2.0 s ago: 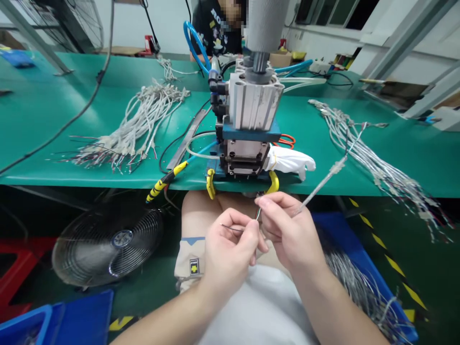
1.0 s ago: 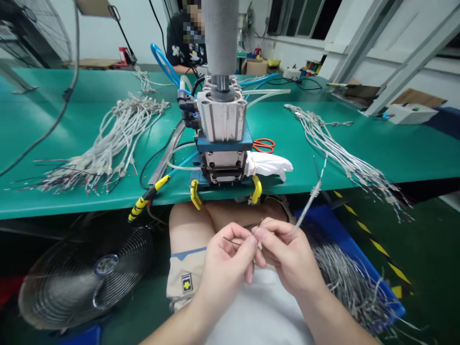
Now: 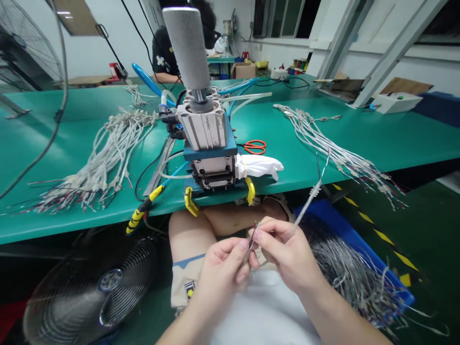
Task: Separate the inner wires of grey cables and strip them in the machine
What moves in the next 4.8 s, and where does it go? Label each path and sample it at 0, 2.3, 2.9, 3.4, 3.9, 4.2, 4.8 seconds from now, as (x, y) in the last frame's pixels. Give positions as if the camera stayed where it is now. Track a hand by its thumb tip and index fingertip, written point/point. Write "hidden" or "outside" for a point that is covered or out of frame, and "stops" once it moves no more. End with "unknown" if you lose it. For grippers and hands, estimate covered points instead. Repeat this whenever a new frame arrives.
grey cable with inner wires: (248, 253) outside hidden hidden hidden hidden hidden
grey cable with inner wires: (305, 208) hidden hidden (204, 241) (213, 246) (231, 240) (238, 248)

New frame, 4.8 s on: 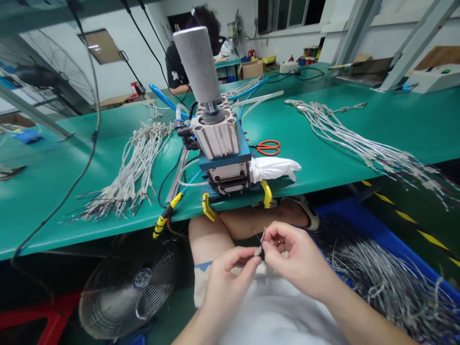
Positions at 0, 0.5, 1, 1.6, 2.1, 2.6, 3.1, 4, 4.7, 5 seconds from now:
left hand: (258, 258)/(260, 251) (261, 258)/(261, 257) (260, 257)/(259, 258) (258, 254)/(255, 255) (260, 255)/(264, 256) (257, 252)/(264, 255) (255, 254)/(261, 265) (253, 258)/(259, 264) (259, 257)/(253, 257) (256, 255)/(251, 253)
right hand: (263, 247)/(264, 249) (265, 252)/(264, 257) (265, 246)/(262, 248) (257, 241)/(256, 240) (254, 246)/(258, 251) (256, 244)/(256, 253) (262, 246)/(261, 252) (283, 221)/(283, 224) (256, 246)/(254, 249) (253, 249)/(253, 258)

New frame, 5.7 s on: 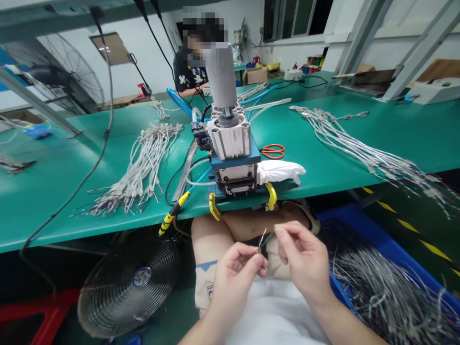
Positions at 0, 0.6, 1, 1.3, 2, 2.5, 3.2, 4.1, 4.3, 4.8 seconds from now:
grey cable with inner wires: (259, 252) (259, 251) (260, 251) (259, 256) (261, 251) (259, 251) (261, 265) (259, 276) (254, 272) (258, 260)
left hand: (262, 254)/(258, 255) (262, 254)/(260, 254) (262, 255)/(262, 255) (270, 259)/(264, 254) (265, 248)/(270, 251) (260, 247)/(259, 251) (258, 258)/(261, 266) (267, 277)/(270, 265) (261, 272)/(262, 248) (261, 262)/(262, 258)
right hand: (280, 229)/(277, 232) (258, 243)/(253, 250) (259, 240)/(258, 254) (263, 234)/(261, 244) (262, 236)/(262, 244) (259, 239)/(267, 251) (271, 262)/(269, 276) (270, 273)/(276, 288) (272, 267)/(281, 283) (265, 249)/(273, 259)

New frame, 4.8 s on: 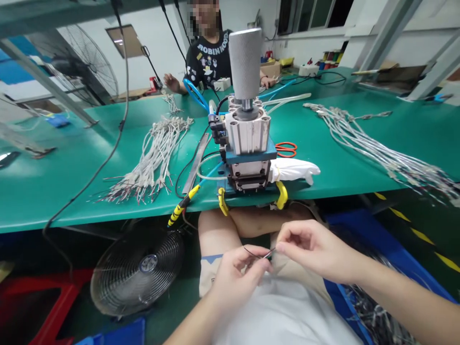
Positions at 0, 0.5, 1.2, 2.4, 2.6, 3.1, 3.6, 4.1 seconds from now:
grey cable with inner wires: (267, 257) (260, 244) (259, 244) (259, 249) (266, 252) (264, 249) (257, 243) (257, 244)
left hand: (269, 258)/(269, 255) (263, 241)/(260, 245) (263, 244)/(259, 247) (256, 253)/(255, 244) (261, 260)/(264, 255) (263, 245)/(263, 255) (258, 242)/(257, 251) (256, 247)/(258, 253)
right hand: (274, 246)/(283, 257) (270, 236)/(270, 239) (260, 238)/(261, 249) (270, 238)/(275, 251) (273, 240)/(279, 250) (267, 238)/(270, 247) (258, 239)/(257, 240) (260, 234)/(263, 244)

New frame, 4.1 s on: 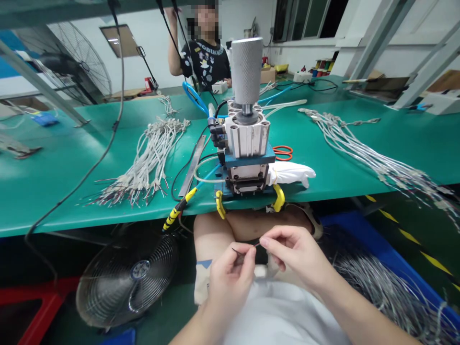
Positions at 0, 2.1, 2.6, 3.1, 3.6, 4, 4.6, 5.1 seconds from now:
grey cable with inner wires: (255, 248) hidden hidden (255, 270) (256, 246) (252, 243) (251, 241) (248, 240)

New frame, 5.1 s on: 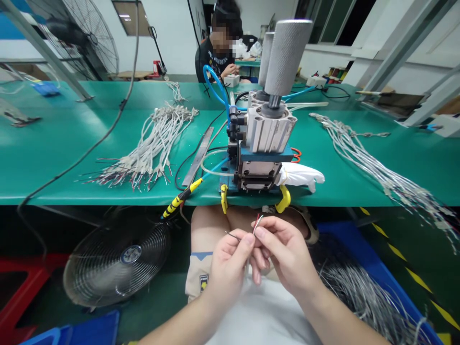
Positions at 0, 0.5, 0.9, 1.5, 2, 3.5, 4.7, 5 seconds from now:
grey cable with inner wires: (254, 237) (255, 237) (256, 240) (255, 240) (262, 241) (251, 218) stops
left hand: (250, 235)/(257, 248) (252, 237)/(261, 246) (252, 237)/(259, 251) (253, 239)/(259, 250) (266, 241)/(268, 255) (252, 186)/(259, 198) stops
right hand: (256, 228)/(254, 229) (258, 223)/(258, 234) (257, 231)/(261, 243) (265, 221)/(260, 226) (259, 227)/(263, 248) (263, 237)/(264, 241) (269, 239)/(268, 242) (269, 240)/(268, 243)

